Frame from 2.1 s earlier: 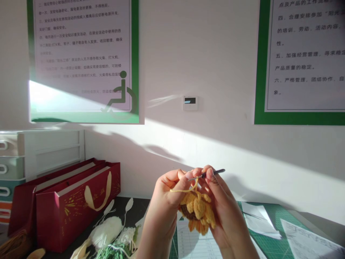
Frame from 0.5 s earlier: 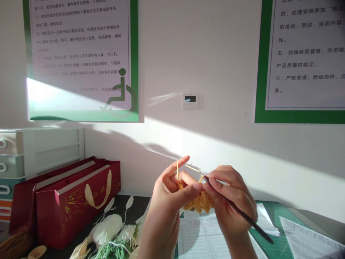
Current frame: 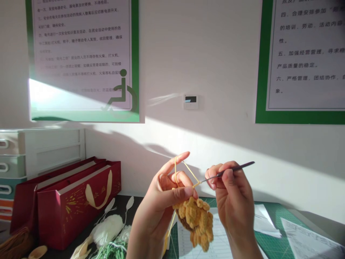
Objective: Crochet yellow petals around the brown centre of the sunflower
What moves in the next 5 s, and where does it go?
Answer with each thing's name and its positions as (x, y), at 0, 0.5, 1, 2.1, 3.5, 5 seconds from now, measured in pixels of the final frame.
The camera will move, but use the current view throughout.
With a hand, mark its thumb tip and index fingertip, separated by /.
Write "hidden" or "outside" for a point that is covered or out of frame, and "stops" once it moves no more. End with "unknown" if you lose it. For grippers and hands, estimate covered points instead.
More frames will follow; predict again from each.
yellow crocheted sunflower: (196, 219) (194, 209) (190, 215) (192, 217) (202, 218) (199, 221)
dark-handled crochet hook: (226, 172) (228, 210) (214, 170) (217, 171) (224, 168) (246, 199)
left hand: (196, 187)/(189, 155) (201, 187)/(192, 160) (192, 186)/(188, 156) (193, 190)/(191, 159) (204, 183)/(194, 166) (203, 185)/(191, 163)
right hand: (226, 166)/(223, 175) (203, 188)/(205, 185) (213, 164)/(212, 179) (213, 166)/(213, 177) (218, 168)/(218, 173) (215, 189)/(216, 188)

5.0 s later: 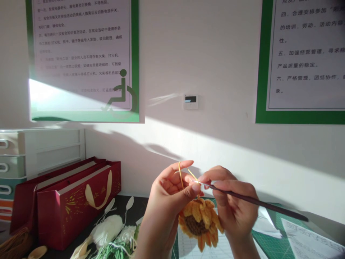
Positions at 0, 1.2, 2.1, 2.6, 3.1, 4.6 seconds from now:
yellow crocheted sunflower: (200, 221) (199, 215) (189, 227) (190, 229) (195, 220) (198, 216)
dark-handled crochet hook: (248, 199) (223, 175) (224, 172) (223, 173) (217, 173) (250, 191)
left hand: (204, 185)/(192, 163) (202, 181)/(191, 163) (194, 190)/(189, 175) (195, 193)/(189, 180) (202, 184)/(195, 172) (197, 183)/(193, 173)
right hand: (216, 189)/(218, 188) (209, 172)/(212, 179) (221, 169)/(217, 176) (222, 168)/(219, 177) (204, 172)/(203, 175) (217, 184)/(216, 187)

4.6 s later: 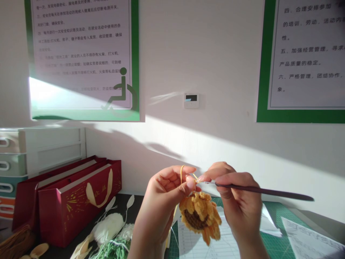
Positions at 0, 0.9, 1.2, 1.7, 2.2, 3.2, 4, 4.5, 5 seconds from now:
yellow crocheted sunflower: (199, 215) (193, 217) (199, 216) (199, 213) (197, 227) (206, 209) (205, 211) (198, 209) (198, 209)
dark-handled crochet hook: (253, 190) (238, 209) (228, 170) (220, 175) (239, 212) (221, 166) (223, 167) (232, 167) (249, 182)
left hand: (198, 182)/(195, 172) (200, 178)/(190, 164) (199, 180)/(191, 173) (200, 178)/(190, 171) (200, 191)/(192, 187) (201, 180)/(193, 186) (207, 180)/(194, 157) (200, 177)/(189, 160) (201, 177)/(190, 160)
right hand: (219, 183)/(219, 186) (205, 185)/(205, 186) (218, 166)/(216, 176) (205, 170)/(206, 179) (207, 192)/(206, 196) (215, 165)/(213, 171) (215, 167)/(214, 170) (220, 165)/(219, 169) (219, 177)/(218, 179)

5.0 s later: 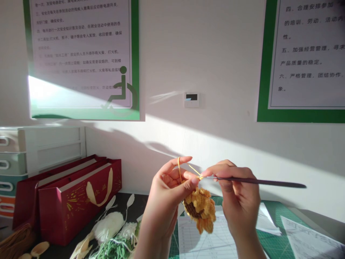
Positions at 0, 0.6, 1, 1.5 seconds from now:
yellow crocheted sunflower: (199, 208) (199, 211) (194, 205) (194, 203)
dark-handled crochet hook: (251, 181) (236, 209) (241, 198) (212, 167)
left hand: (202, 176)/(191, 159) (203, 178)/(189, 158) (201, 178)/(176, 148) (200, 176)/(183, 150)
right hand: (221, 175)/(219, 178) (206, 186)/(207, 189) (209, 183)/(208, 182) (207, 163)/(204, 177)

